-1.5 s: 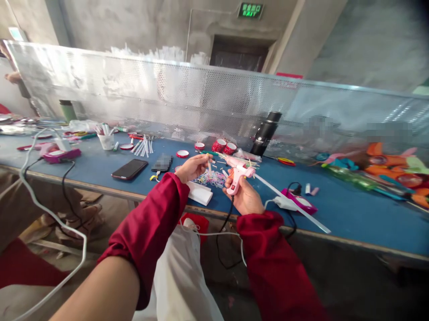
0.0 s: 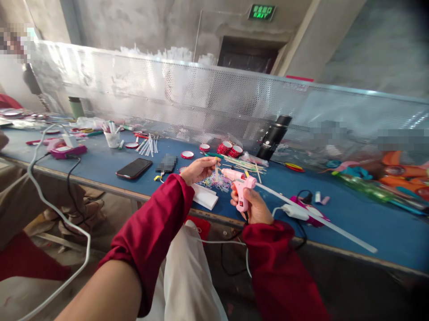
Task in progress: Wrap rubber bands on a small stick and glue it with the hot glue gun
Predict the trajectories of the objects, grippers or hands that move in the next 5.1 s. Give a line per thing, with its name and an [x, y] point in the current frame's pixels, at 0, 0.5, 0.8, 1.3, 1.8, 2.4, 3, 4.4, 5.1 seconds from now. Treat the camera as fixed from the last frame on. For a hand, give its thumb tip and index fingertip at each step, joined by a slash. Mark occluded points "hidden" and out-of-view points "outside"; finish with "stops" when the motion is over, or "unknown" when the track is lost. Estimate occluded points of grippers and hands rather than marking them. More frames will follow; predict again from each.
right hand: [245, 189]/[236, 186] [243, 189]/[236, 187] [243, 189]/[236, 187] [241, 190]/[234, 189] [248, 187]/[237, 183] [245, 185]/[231, 191] [246, 185]/[234, 197] [251, 183]/[231, 190] [259, 181]/[232, 189]

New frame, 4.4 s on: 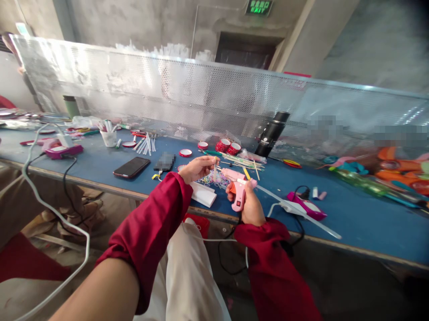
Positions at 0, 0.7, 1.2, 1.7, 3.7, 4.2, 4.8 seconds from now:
right hand: [249, 180]/[230, 187] [257, 178]/[230, 186] [260, 180]/[231, 186] [259, 179]/[233, 187] [260, 178]/[232, 187] [261, 181]/[232, 186] [262, 181]/[231, 188]

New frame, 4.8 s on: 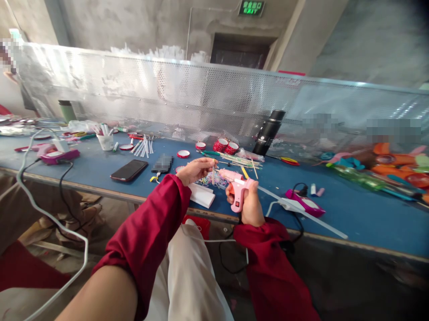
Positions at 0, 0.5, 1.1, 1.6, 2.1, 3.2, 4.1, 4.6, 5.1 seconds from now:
right hand: [260, 180]/[230, 188] [259, 181]/[230, 191] [258, 181]/[231, 195] [257, 181]/[233, 196] [255, 181]/[230, 196] [250, 180]/[229, 187] [248, 182]/[231, 189] [245, 183]/[232, 195] [245, 182]/[232, 196]

